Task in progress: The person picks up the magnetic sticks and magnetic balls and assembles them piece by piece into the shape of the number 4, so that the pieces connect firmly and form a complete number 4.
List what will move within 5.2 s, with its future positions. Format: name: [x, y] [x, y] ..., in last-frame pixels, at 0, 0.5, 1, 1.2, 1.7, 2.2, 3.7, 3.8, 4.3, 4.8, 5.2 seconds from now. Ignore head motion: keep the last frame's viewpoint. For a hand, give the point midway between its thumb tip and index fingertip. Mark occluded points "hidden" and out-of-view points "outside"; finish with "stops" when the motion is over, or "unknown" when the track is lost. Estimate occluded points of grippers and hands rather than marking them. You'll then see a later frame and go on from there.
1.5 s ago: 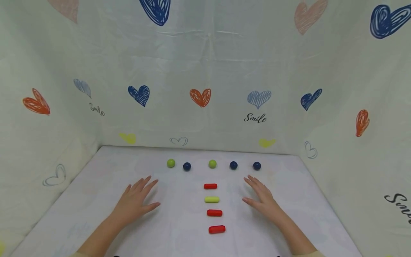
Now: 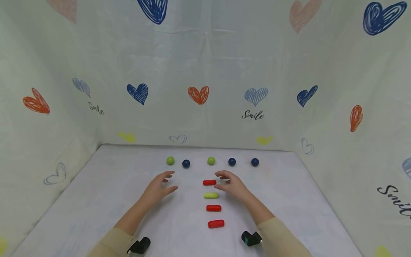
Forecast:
red magnetic stick: [209, 183] [209, 183] [209, 182] [209, 182] [209, 181] [203, 177] [180, 177] stops
left hand: [172, 181] [172, 179] [171, 177] [171, 178] [171, 176] [168, 171] [166, 160] stops
right hand: [213, 181] [206, 183] [205, 184] [205, 184] [205, 184] [199, 180] [177, 179] stops

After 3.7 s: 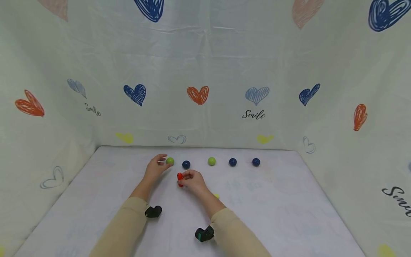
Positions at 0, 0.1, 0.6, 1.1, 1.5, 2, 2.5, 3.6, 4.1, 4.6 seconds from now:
green magnetic ball: [170, 161] [170, 161] [170, 161] [170, 161] [172, 161] [172, 159] [175, 160] [176, 167] [180, 169] [181, 170]
left hand: [166, 161] [166, 160] [166, 160] [168, 161] [168, 161] [169, 159] [171, 160] [173, 168] [177, 170] [177, 170]

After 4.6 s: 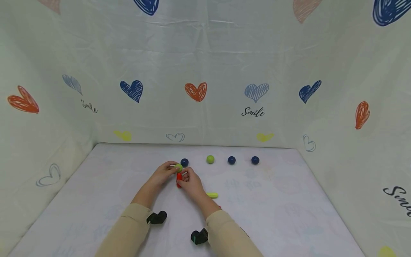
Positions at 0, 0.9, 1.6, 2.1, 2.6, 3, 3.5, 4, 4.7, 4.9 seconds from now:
right hand: [176, 179] [177, 179] [181, 174] [185, 166] stops

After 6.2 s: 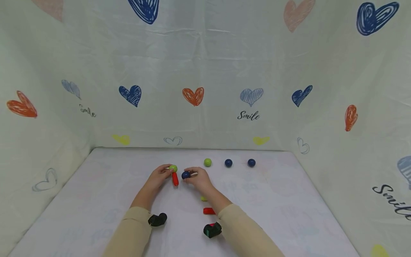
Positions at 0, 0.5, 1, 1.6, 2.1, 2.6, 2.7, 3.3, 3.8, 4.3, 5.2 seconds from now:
dark blue magnetic ball: [186, 175] [184, 179] [183, 184] [183, 188] [184, 188] [185, 188] [184, 188] [181, 190] [180, 190] [180, 189] [179, 187]
right hand: [181, 177] [180, 181] [178, 187] [178, 192] [179, 191] [180, 191] [180, 191] [176, 192] [175, 192] stops

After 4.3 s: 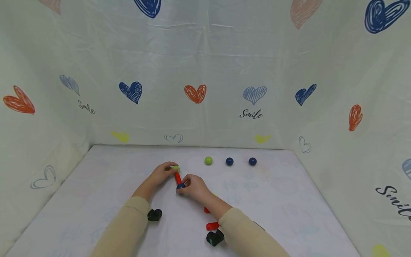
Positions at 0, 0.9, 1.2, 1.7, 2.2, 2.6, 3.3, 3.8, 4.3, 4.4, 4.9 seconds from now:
yellow-green magnetic stick: [207, 198] [207, 198] [207, 198] [207, 198] [207, 198] [207, 198] [209, 197] [209, 196] [205, 191] [204, 189] [198, 186]
left hand: [175, 169] [175, 170] [175, 170] [176, 169] [177, 171] [176, 172] [177, 174] [177, 174] [179, 175] stops
right hand: [176, 190] [176, 188] [177, 187] [188, 186] [197, 190] [204, 194] [208, 198] [208, 199] [203, 194] [202, 192] [197, 189]

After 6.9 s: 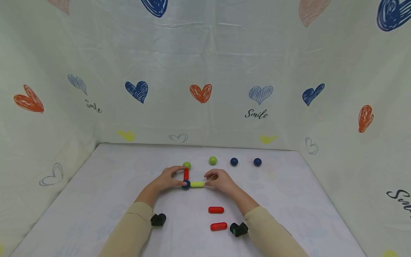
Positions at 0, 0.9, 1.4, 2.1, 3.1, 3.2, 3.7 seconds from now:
dark blue magnetic ball: [234, 161] [234, 161] [234, 161] [234, 162] [227, 170] [226, 171] [219, 178]
right hand: [202, 182] [225, 166] [230, 164] [231, 163] [224, 171] [223, 172] [215, 179]

